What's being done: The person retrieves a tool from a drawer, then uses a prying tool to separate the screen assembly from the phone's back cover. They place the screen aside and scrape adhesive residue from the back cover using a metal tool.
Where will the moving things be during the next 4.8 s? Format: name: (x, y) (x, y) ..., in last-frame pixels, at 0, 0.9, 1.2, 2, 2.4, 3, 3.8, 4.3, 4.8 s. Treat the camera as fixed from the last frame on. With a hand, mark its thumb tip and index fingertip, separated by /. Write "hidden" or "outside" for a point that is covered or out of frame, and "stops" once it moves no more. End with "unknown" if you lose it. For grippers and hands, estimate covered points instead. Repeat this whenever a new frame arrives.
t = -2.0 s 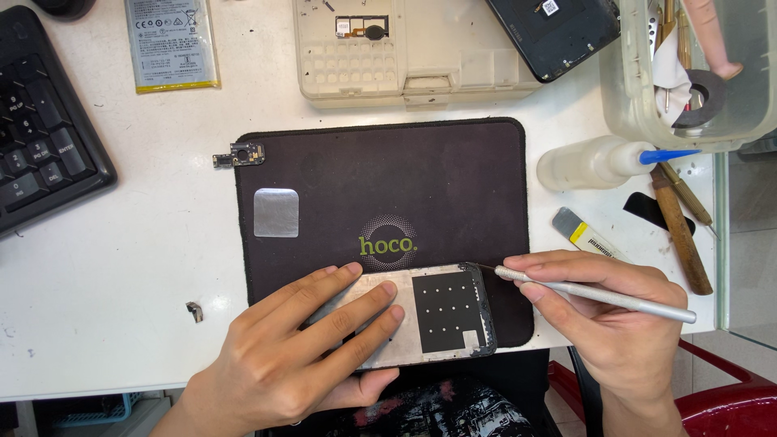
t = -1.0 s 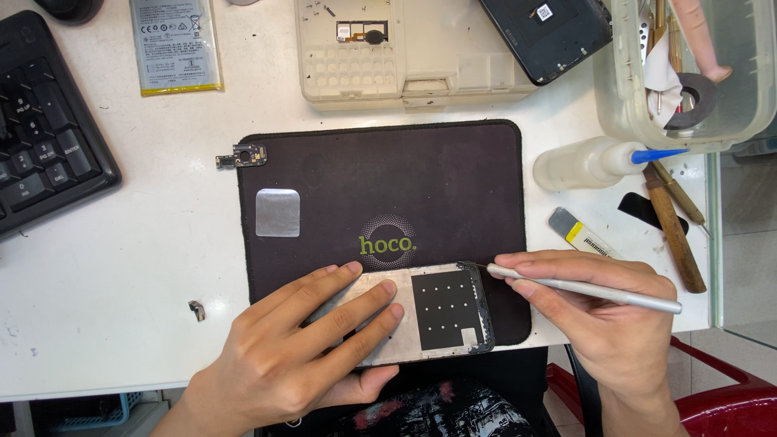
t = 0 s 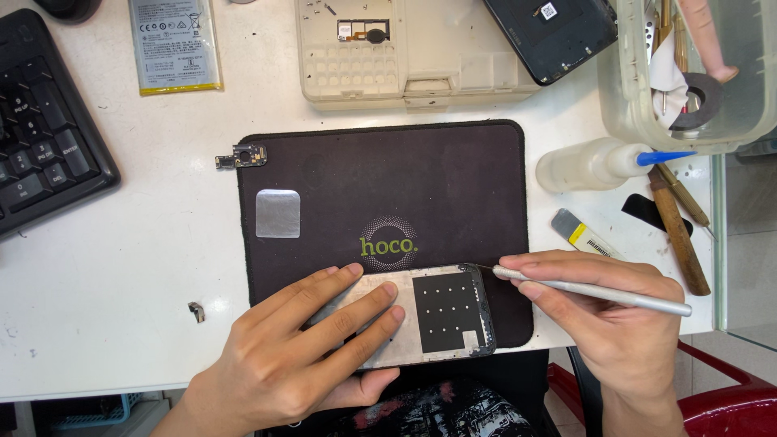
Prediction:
silver metal craft knife: (579, 289) (579, 285) (571, 283) (573, 288) (560, 291) (562, 290) (554, 293) stops
right hand: (526, 284)/(524, 261) (525, 283)/(522, 260) (521, 283)/(518, 263) (519, 286)/(518, 264) (512, 292)/(511, 267) (511, 287)/(509, 264) (503, 290)/(502, 267) (502, 292)/(498, 266) (499, 288)/(496, 263)

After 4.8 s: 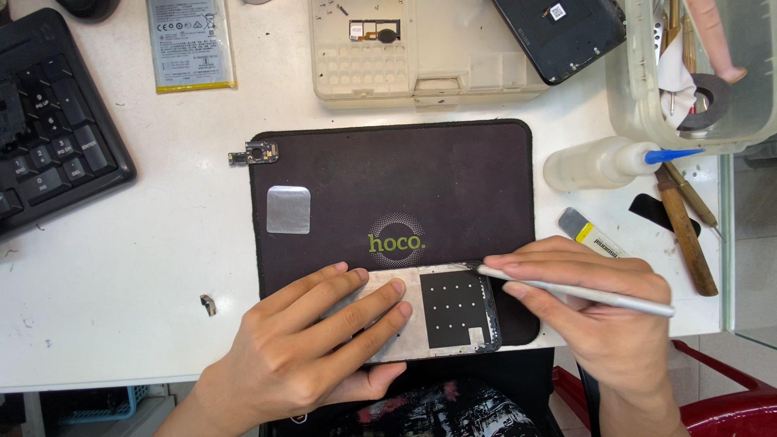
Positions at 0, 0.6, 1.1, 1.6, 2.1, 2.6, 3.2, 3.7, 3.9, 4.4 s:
silver metal craft knife: (563, 289) (552, 290) (567, 290) (583, 295) (570, 293) (574, 293) (560, 294) (564, 295) (556, 295) (563, 294)
right hand: (509, 285)/(506, 259) (502, 287)/(500, 262) (514, 284)/(511, 259) (530, 286)/(531, 261) (520, 288)/(518, 262) (520, 285)/(517, 260) (515, 287)/(511, 264) stops

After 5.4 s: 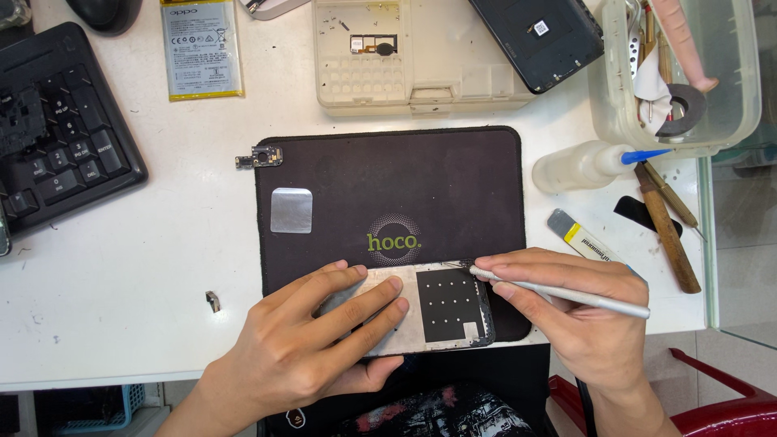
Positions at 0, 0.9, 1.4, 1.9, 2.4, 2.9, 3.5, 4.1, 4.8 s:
silver metal craft knife: (549, 290) (538, 290) (546, 292) (544, 290) (546, 288) (543, 290) (565, 293) (558, 288) (550, 292)
right hand: (500, 284)/(495, 263) (494, 286)/(489, 266) (498, 284)/(493, 264) (499, 286)/(494, 266) (498, 284)/(493, 261) (498, 284)/(493, 259) (514, 287)/(515, 265) (509, 279)/(509, 256) (503, 283)/(507, 256)

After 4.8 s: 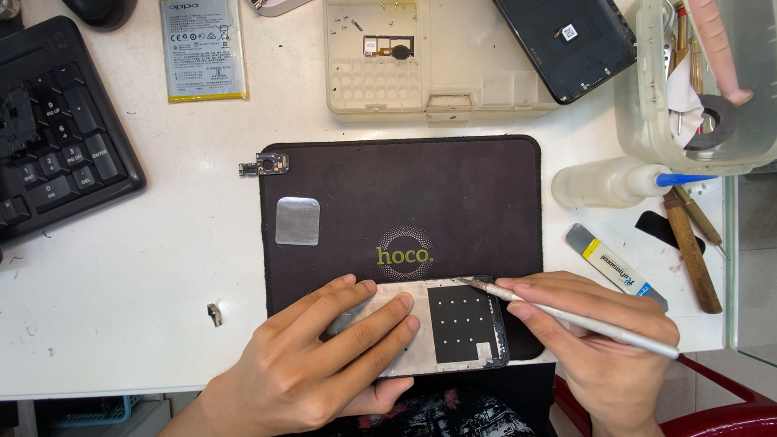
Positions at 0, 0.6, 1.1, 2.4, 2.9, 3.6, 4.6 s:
silver metal craft knife: (568, 316) (556, 318) (565, 323) (548, 326) (561, 326) stops
right hand: (517, 302)/(522, 275) (507, 307)/(514, 284) (509, 301)/(515, 278) (498, 307)/(504, 284) stops

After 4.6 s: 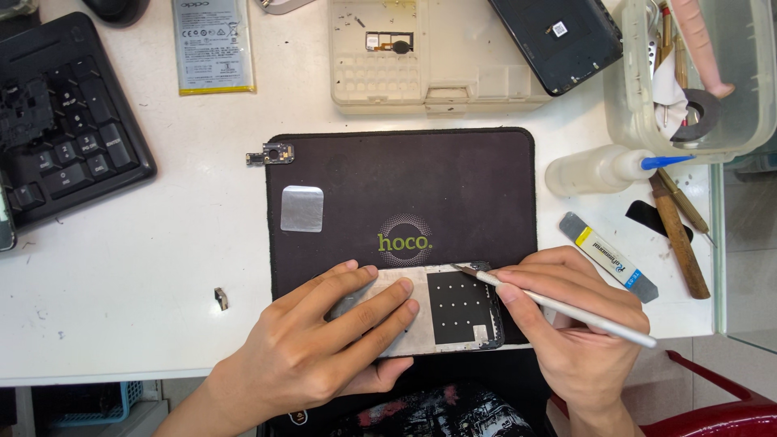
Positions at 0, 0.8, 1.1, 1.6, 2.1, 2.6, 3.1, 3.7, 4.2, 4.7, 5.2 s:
silver metal craft knife: (554, 305) (535, 308) (528, 308) (549, 306) (523, 310) (540, 310) (539, 305) (532, 306) (556, 307) (534, 315) (523, 316)
right hand: (494, 285)/(500, 262) (488, 291)/(491, 271) (481, 292)/(486, 270) (486, 283)/(490, 263) (475, 291)/(480, 272) (483, 287)/(487, 267) (485, 287)/(489, 265) (482, 290)/(486, 268) (493, 284)/(500, 259) (481, 290)/(486, 270) (471, 293)/(478, 272)

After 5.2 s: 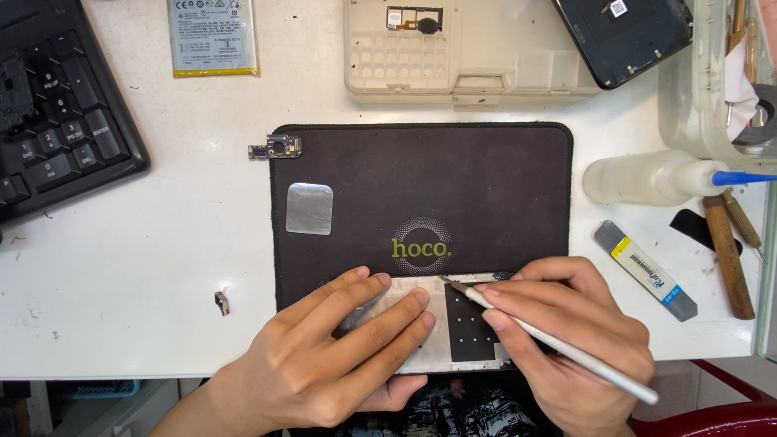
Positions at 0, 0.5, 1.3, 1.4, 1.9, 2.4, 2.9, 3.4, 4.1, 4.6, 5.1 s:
silver metal craft knife: (549, 339) (570, 335) (598, 353) (592, 362) (640, 368) (615, 342) (606, 299) (601, 299) (585, 302) (597, 306) (584, 307)
left hand: (430, 372)/(427, 318) (429, 368)/(429, 318) (438, 393)/(432, 328) (458, 389)/(443, 326) outside/(424, 421) (440, 381)/(441, 300) (450, 363)/(434, 292) (451, 366)/(437, 294) stops
right hand: (491, 307)/(500, 287) (508, 306)/(518, 285) (534, 346)/(532, 315) (530, 357)/(527, 328) (568, 345)/(570, 319) (547, 317)/(548, 294) (540, 283)/(534, 259) (535, 286)/(530, 262) (526, 291)/(523, 261) stops

